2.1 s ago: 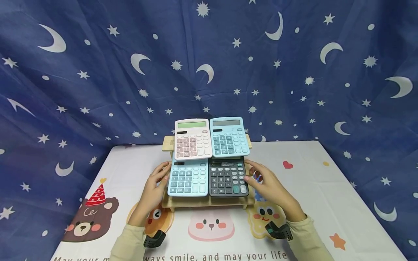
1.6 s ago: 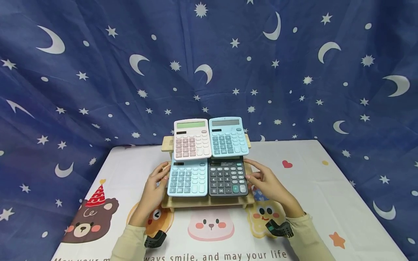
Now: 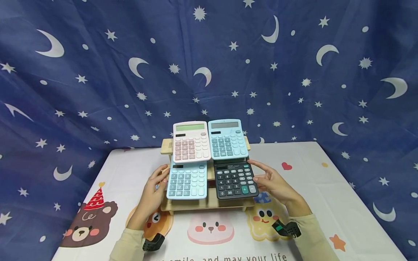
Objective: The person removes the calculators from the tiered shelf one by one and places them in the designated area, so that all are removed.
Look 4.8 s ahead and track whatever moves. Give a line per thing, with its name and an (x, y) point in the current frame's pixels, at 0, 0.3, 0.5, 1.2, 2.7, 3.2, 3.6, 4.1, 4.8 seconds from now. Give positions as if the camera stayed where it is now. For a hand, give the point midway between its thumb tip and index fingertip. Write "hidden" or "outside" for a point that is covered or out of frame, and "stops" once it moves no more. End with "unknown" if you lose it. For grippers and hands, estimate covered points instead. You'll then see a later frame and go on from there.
black calculator: (235, 178) (243, 178) (248, 177) (261, 174) (267, 168) stops
right hand: (249, 170) (256, 169) (260, 169) (273, 166) (282, 166) (281, 168) (279, 168) (280, 167) (282, 158)

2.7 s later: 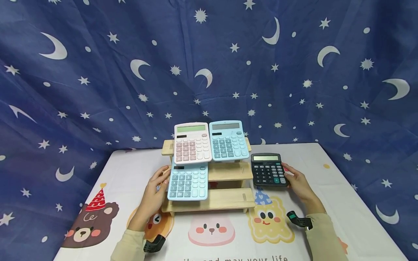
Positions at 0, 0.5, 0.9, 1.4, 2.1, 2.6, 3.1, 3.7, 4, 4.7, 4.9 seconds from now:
right hand: (283, 167) (282, 169) (280, 169) (281, 169) (283, 159) (277, 157) (248, 168) (221, 182) (215, 181) (207, 181) (206, 180)

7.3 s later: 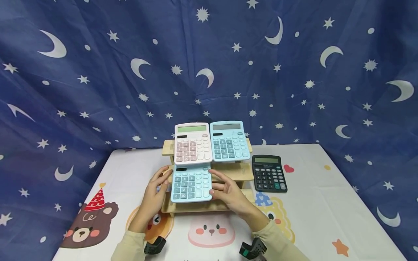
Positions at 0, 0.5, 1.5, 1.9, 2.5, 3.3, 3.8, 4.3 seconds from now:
light blue calculator: (192, 181) (197, 184) (212, 191) (220, 190) (235, 187) (252, 182) (264, 182) (275, 177)
right hand: (209, 181) (214, 183) (230, 189) (237, 189) (252, 185) (270, 180) (282, 180) (293, 176)

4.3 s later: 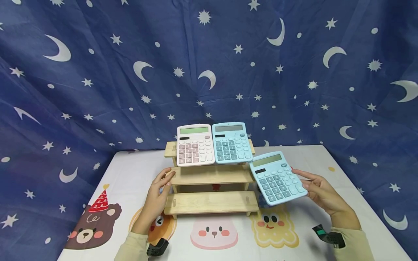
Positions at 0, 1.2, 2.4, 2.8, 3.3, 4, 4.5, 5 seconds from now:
light blue calculator: (278, 178) (302, 163) (308, 175) (308, 175) stops
right hand: (296, 177) (318, 166) (325, 177) (324, 179) (324, 177) (321, 173) (322, 170) (308, 162)

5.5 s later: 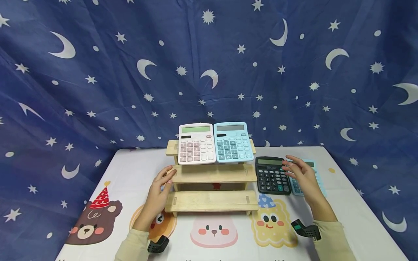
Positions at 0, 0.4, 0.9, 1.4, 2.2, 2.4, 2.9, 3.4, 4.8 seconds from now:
right hand: (287, 159) (274, 155) (258, 153) (252, 150) (251, 149) (251, 149) (251, 149) (251, 149) (255, 150)

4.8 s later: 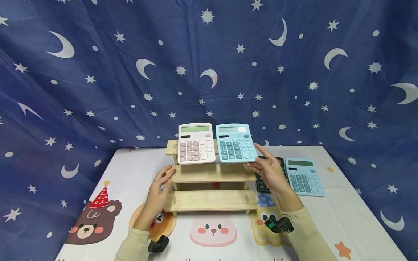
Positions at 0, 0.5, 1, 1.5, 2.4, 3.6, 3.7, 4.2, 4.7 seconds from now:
light blue calculator: (236, 143) (240, 145) (249, 151) (257, 158) (266, 168) (281, 183) (282, 184) (289, 190) (284, 200)
right hand: (255, 150) (260, 153) (269, 161) (279, 169) (288, 178) (304, 193) (304, 195) (309, 202) (304, 211)

